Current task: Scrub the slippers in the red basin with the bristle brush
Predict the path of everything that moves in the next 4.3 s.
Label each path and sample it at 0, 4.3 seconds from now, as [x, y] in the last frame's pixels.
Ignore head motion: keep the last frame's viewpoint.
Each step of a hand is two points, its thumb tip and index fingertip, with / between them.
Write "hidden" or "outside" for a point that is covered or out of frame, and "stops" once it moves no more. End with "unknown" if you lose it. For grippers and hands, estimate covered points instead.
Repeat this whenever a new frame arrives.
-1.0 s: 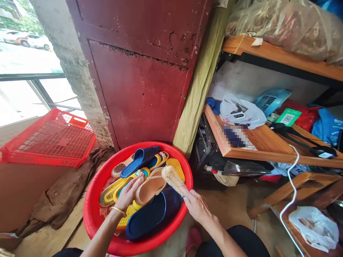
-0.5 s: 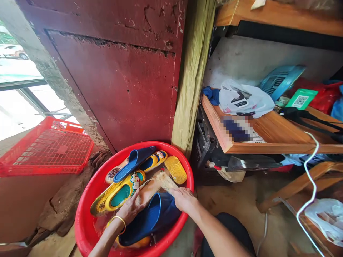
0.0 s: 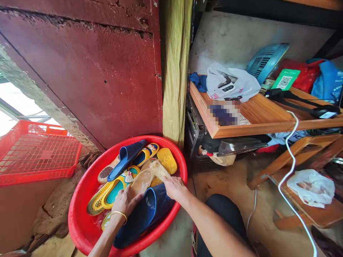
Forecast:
bristle brush with blue handle: [162, 173] [173, 160]
beige slipper: [139, 186] [107, 170]
right hand: [170, 186]/[165, 180] [180, 168]/[175, 161]

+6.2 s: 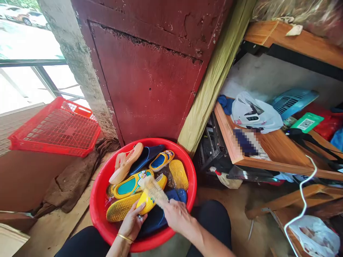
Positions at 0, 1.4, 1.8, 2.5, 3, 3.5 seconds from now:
bristle brush with blue handle: [156, 193] [158, 192] [174, 189] [159, 198] [163, 198] [164, 192]
yellow slipper with green emblem: [150, 196] [158, 197] [142, 194] [147, 179] [145, 177] [148, 174]
left hand: [148, 204]/[146, 196] [155, 213]/[150, 197] [136, 196]/[135, 190] [140, 172]/[149, 170] [135, 170]/[143, 167] [140, 166]/[147, 165]
right hand: [168, 205]/[161, 196] [176, 205]/[167, 195] [186, 205]/[177, 196] [156, 198]/[153, 186] [175, 208]/[164, 203] [170, 200]/[161, 192]

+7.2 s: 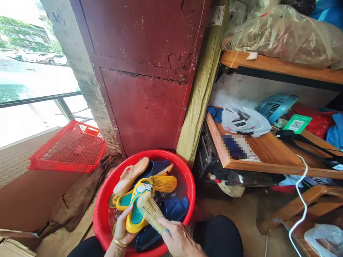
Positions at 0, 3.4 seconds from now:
small yellow cartoon slipper: [139, 205] [148, 165]
left hand: [139, 207]/[141, 197] [146, 166]/[144, 166]

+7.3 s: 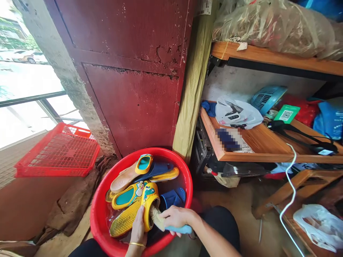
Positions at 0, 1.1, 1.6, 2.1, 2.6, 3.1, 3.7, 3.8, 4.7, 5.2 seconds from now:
bristle brush with blue handle: [162, 222] [162, 212] [163, 223] [180, 210] [180, 204] [179, 206] [176, 198] [169, 192] [175, 208] [170, 198]
yellow slipper with green emblem: [150, 202] [150, 202] [150, 202] [151, 187] [154, 175] [155, 172] [150, 191] [150, 191] [155, 180] [150, 189]
left hand: [144, 207]/[145, 202] [146, 206]/[148, 203] [148, 207]/[147, 204] [153, 199]/[147, 191] [154, 191]/[140, 175] [153, 185]/[146, 175] [143, 190]/[151, 187] [144, 188]/[152, 187] [161, 185]/[156, 179] [152, 185]/[156, 185]
right hand: [168, 228]/[162, 232] [174, 228]/[169, 222] [171, 234]/[167, 240] [189, 225]/[179, 211] [184, 212]/[178, 203] [183, 215]/[178, 203] [178, 210]/[175, 197] [173, 207]/[169, 193] [179, 224]/[173, 209] [178, 216]/[168, 203]

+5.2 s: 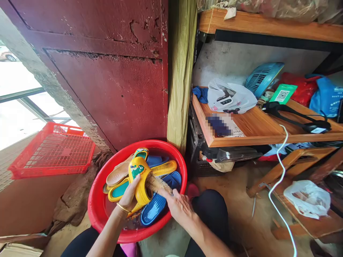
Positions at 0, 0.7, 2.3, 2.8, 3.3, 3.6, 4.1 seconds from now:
bristle brush with blue handle: [161, 187] [162, 195] [174, 182] [182, 178] [174, 180] [168, 186] [142, 190]
yellow slipper with green emblem: [139, 181] [151, 169] [150, 168] [169, 158] stops
large yellow slipper with textured sole: [139, 196] [139, 196] [139, 196] [139, 196] [133, 198] [128, 197] [90, 202]
left hand: [142, 177]/[147, 176] [154, 179]/[148, 167] [154, 165]/[157, 170] [167, 158]/[166, 157] [135, 212]/[137, 194] [139, 204]/[141, 189] [134, 186]/[138, 183]
right hand: [170, 203]/[160, 192] [178, 207]/[165, 201] [172, 194]/[172, 189] [179, 187]/[178, 187] [174, 192]/[174, 185] [171, 200]/[169, 189] [151, 210]/[146, 193]

